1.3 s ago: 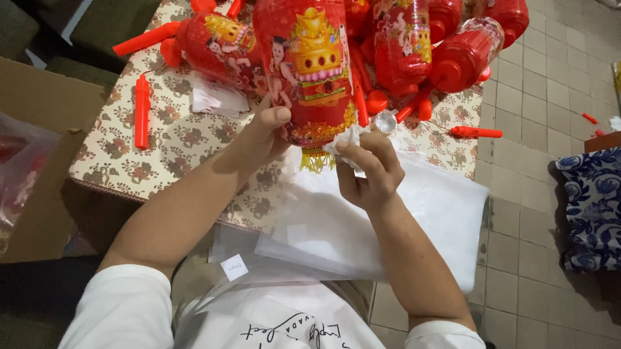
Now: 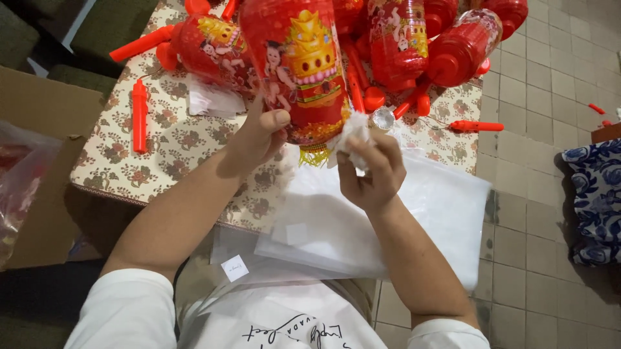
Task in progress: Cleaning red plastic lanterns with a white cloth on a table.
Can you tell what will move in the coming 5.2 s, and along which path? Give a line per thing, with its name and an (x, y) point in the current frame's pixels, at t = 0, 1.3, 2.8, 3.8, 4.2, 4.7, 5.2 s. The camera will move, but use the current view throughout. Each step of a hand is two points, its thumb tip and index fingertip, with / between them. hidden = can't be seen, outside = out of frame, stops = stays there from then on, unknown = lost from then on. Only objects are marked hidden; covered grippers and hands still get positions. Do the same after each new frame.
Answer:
red plastic lantern with yellow tassel: (296, 70) (321, 96) (312, 148) (306, 112) (309, 130) (302, 122) (295, 114)
crumpled white cloth: (354, 134) (372, 117) (377, 132) (346, 129) (355, 127) (322, 169) (329, 152)
left hand: (289, 111)/(299, 57) (293, 118)/(322, 76) (319, 177)/(337, 84) (288, 120)/(296, 37) (290, 113)/(317, 79) (287, 106)/(318, 79) (282, 102)/(316, 78)
right hand: (345, 152)/(350, 141) (365, 133)/(365, 121) (381, 136)/(378, 132) (343, 146)/(344, 143) (348, 141)/(354, 140) (319, 178)/(313, 173) (326, 164)/(324, 160)

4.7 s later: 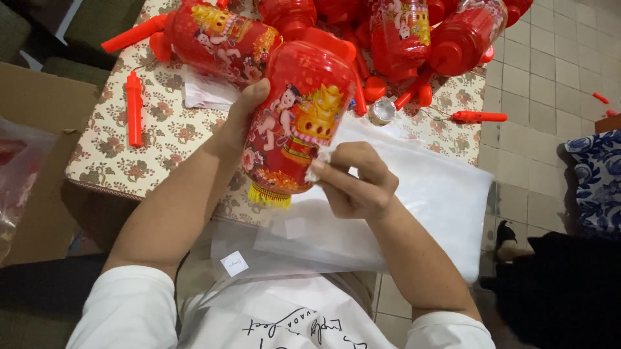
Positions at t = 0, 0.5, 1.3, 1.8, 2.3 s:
red plastic lantern with yellow tassel: (300, 114) (293, 106) (292, 106) (279, 99) (257, 101)
crumpled white cloth: (321, 163) (328, 145) (335, 125) (338, 115) (340, 112)
left hand: (284, 98)/(316, 69) (279, 93)/(314, 68) (245, 57)/(296, 48) (229, 74)/(261, 76) (200, 63)/(210, 78)
right hand: (317, 172)/(311, 167) (325, 158)/(323, 154) (333, 130)/(328, 117) (355, 107)/(352, 97) (340, 123)/(337, 119)

